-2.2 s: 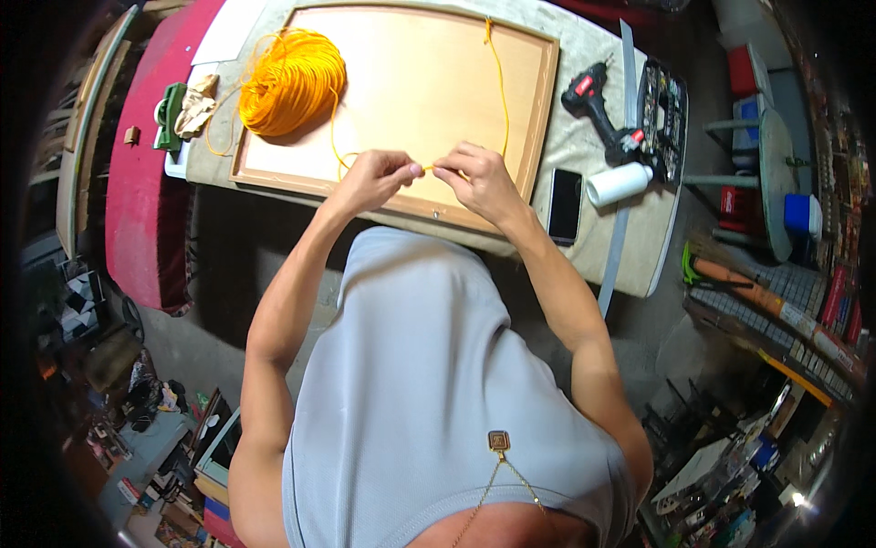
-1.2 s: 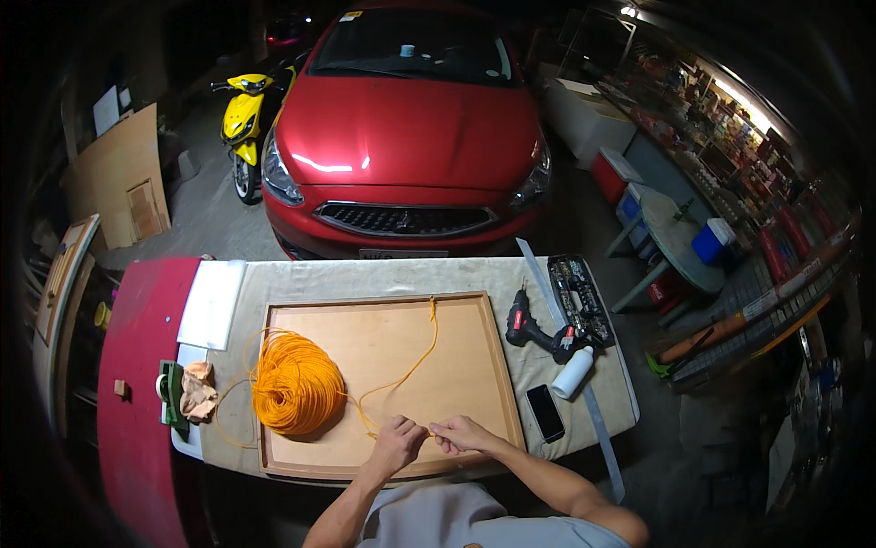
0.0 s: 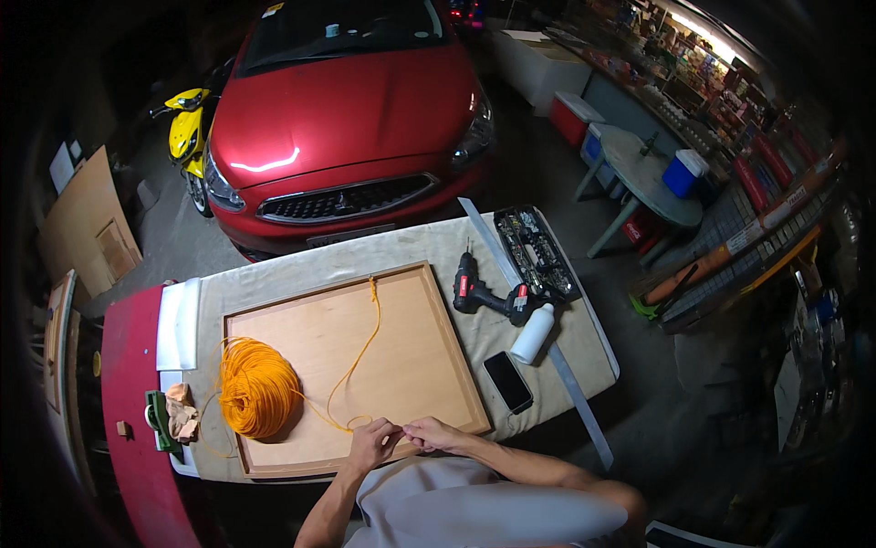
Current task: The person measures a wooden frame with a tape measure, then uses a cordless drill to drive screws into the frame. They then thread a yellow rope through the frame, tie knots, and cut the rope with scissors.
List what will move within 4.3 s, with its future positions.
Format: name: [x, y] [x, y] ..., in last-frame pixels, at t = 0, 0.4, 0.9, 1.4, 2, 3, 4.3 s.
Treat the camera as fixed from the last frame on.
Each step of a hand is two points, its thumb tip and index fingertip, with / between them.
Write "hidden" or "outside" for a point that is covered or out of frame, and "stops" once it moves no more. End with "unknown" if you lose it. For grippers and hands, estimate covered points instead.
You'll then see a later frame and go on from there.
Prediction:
length of yellow rope: [350, 367] [356, 368] [352, 371] [353, 386] [343, 375] [345, 377] [345, 384]
left hand: [401, 434]/[399, 431] [399, 443]/[396, 442] [404, 445]/[400, 445] [398, 441]/[394, 441] [386, 444]/[383, 445] [392, 426]/[390, 426] [395, 441]/[393, 434]

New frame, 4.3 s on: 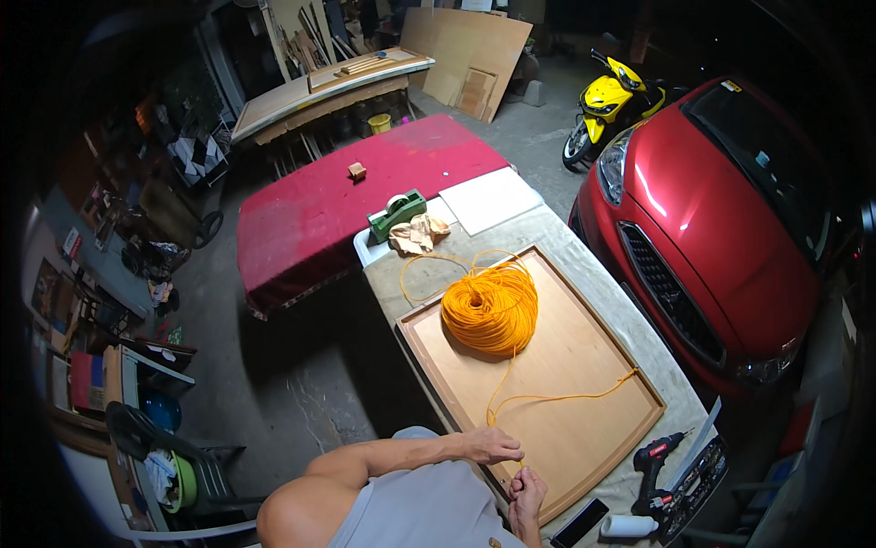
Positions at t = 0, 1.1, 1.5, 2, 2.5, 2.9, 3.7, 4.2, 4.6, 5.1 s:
length of yellow rope: [550, 397] [542, 424] [497, 451] [542, 383] [582, 404] [597, 412] [570, 397] [564, 400] [551, 393] [542, 396]
peach cloth rag: [418, 233] [431, 243] [396, 121] [398, 167] stops
left hand: [509, 458]/[517, 455] [421, 244]/[417, 231] [387, 127]/[383, 122] [477, 368]/[493, 368] [528, 463]/[528, 463] [546, 481]/[548, 480] [535, 488]/[540, 486] [539, 477]/[539, 472] [526, 465]/[524, 459] [503, 412]/[507, 407]
right hand: [526, 467]/[518, 479] [496, 509]/[491, 523] [486, 501]/[475, 514] [472, 431]/[468, 444] [537, 474]/[533, 481] [576, 509]/[578, 507] [540, 490]/[532, 500] [543, 475]/[534, 484] [530, 462]/[523, 470] [511, 411]/[511, 421]

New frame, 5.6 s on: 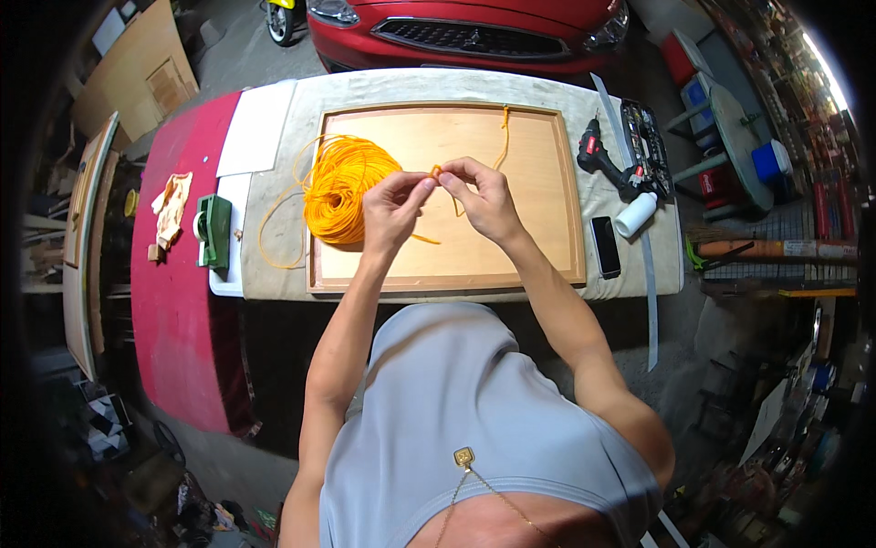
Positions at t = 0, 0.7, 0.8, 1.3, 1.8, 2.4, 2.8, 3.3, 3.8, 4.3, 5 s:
length of yellow rope: [458, 205] [530, 186] [540, 159] [527, 155] [489, 166] [450, 211] [471, 186] [453, 202] [461, 217] [456, 224] [471, 162]
yellow utility knife: hidden hidden hidden hidden hidden hidden [128, 104] [128, 104] [128, 104] [184, 137] [546, 183]
left hand: [429, 182]/[430, 178] [485, 176]/[489, 171] [501, 181]/[507, 176] [481, 182]/[497, 189] [455, 198]/[455, 209] [447, 211]/[452, 217] [434, 202]/[448, 208] [405, 220]/[417, 227] [408, 236]/[416, 242] [406, 232]/[415, 237] [485, 186]/[480, 187]
right hand: [442, 179]/[438, 175] [505, 175]/[511, 171] [528, 181]/[527, 180] [513, 173]/[505, 173] [477, 198]/[479, 194] [479, 204]/[488, 185] [411, 111]/[409, 102] [274, 94]/[267, 90] [293, 110]/[276, 108] [312, 139]/[302, 140] [547, 206]/[555, 208]

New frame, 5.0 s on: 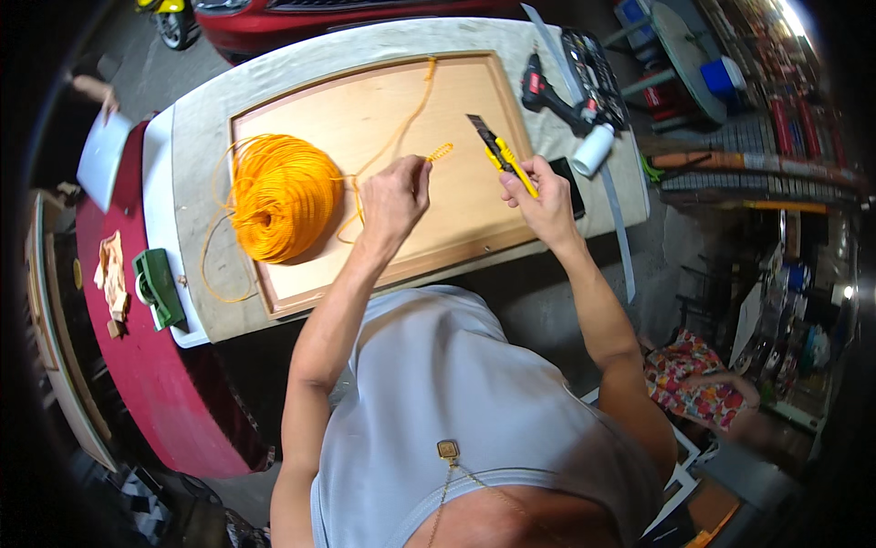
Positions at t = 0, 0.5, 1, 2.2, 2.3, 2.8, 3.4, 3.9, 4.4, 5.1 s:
coil of yellow rope: [285, 197] [285, 197] [285, 197] [283, 198] [284, 192] [274, 188] [158, 188] stops
length of yellow rope: [404, 130] [410, 136] [427, 137] [391, 210] [391, 210] [391, 210] [391, 210] [403, 157] [536, 217] [526, 165]
yellow utility knife: [504, 158] [582, 193] [590, 182] [383, 137] [357, 143] [291, 172] [222, 216] [210, 262] stops
left hand: [428, 166]/[423, 167] [495, 170]/[488, 168] [509, 158]/[496, 163] [273, 218]/[236, 243] [296, 216]/[242, 233] [281, 225]/[231, 228] [185, 241]/[167, 249] [284, 275]/[273, 268] [474, 253]/[471, 244] [475, 251]/[469, 249]
right hand: [505, 176]/[514, 174] [555, 195]/[544, 170] [541, 164]/[546, 147] [401, 119]/[400, 106] [377, 130]/[377, 119] [310, 150]/[311, 146] [227, 221]/[229, 211] [387, 238]/[381, 237] [521, 223]/[511, 217] [492, 237]/[487, 235]

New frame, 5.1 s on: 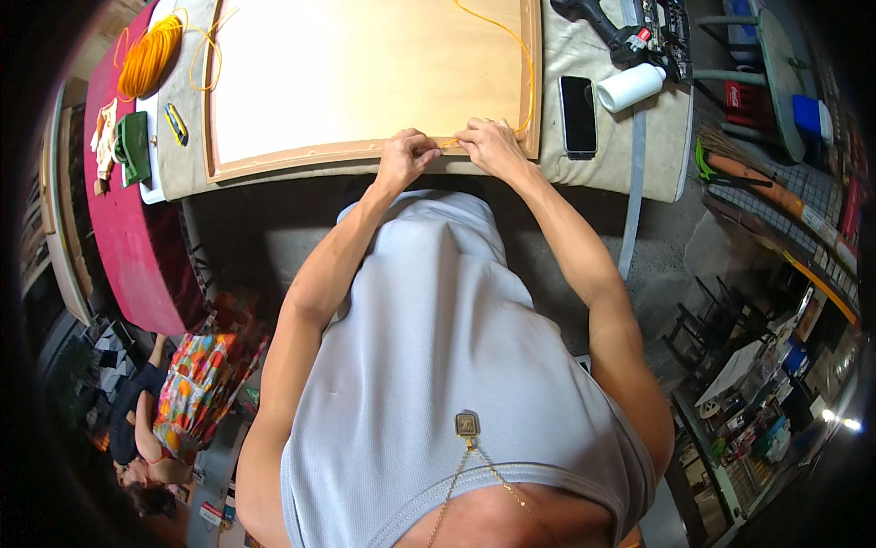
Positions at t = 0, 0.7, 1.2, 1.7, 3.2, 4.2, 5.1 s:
length of yellow rope: [530, 68] [531, 63] [506, 91] [521, 67] [515, 38] stops
left hand: [438, 153]/[432, 149] [440, 161]/[435, 150] [427, 127]/[432, 139] [430, 159]/[426, 155] [442, 130]/[433, 129] [446, 125]/[438, 123] [448, 122]/[439, 122]
right hand: [463, 142]/[459, 139] [454, 145]/[451, 142] [508, 55]/[507, 53] [514, 25]/[517, 16] [521, 23]/[528, 7] stops

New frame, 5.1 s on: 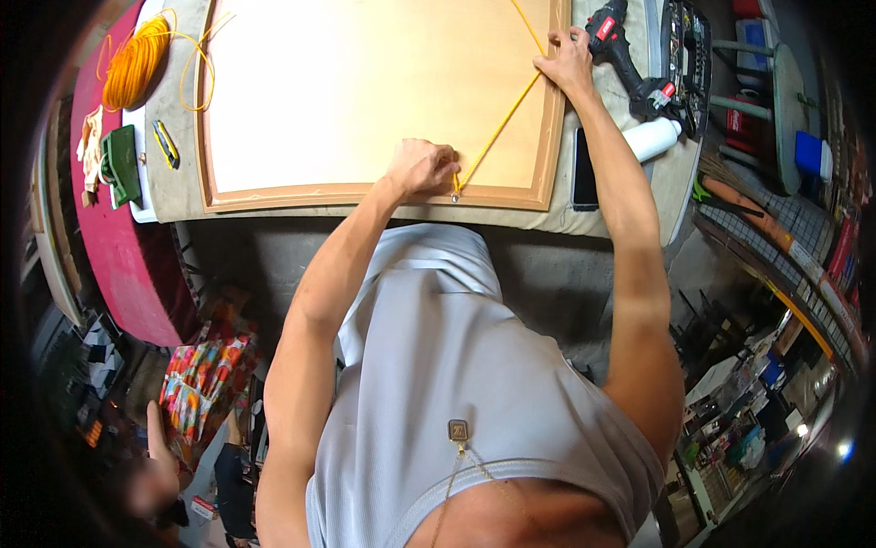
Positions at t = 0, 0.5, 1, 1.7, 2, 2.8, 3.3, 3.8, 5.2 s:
length of yellow rope: [534, 79] [513, 110] [462, 105] [415, 132] [415, 123] [417, 120] [420, 122] [416, 114] [426, 107]
left hand: [459, 167]/[448, 163] [459, 165]/[450, 162] [448, 193]/[452, 180] [449, 191]/[441, 187] [446, 188]/[442, 181] [446, 185]/[441, 178] [452, 180]/[439, 177] [443, 176]/[433, 176] [435, 202]/[446, 196]
right hand: [542, 57]/[552, 36] [452, 190]/[458, 184] [453, 190]/[456, 188] [489, 167]/[483, 160] [474, 154]/[470, 147] [450, 177]/[449, 168] [468, 215]/[471, 210] [482, 171]/[481, 169] [464, 184]/[462, 172]

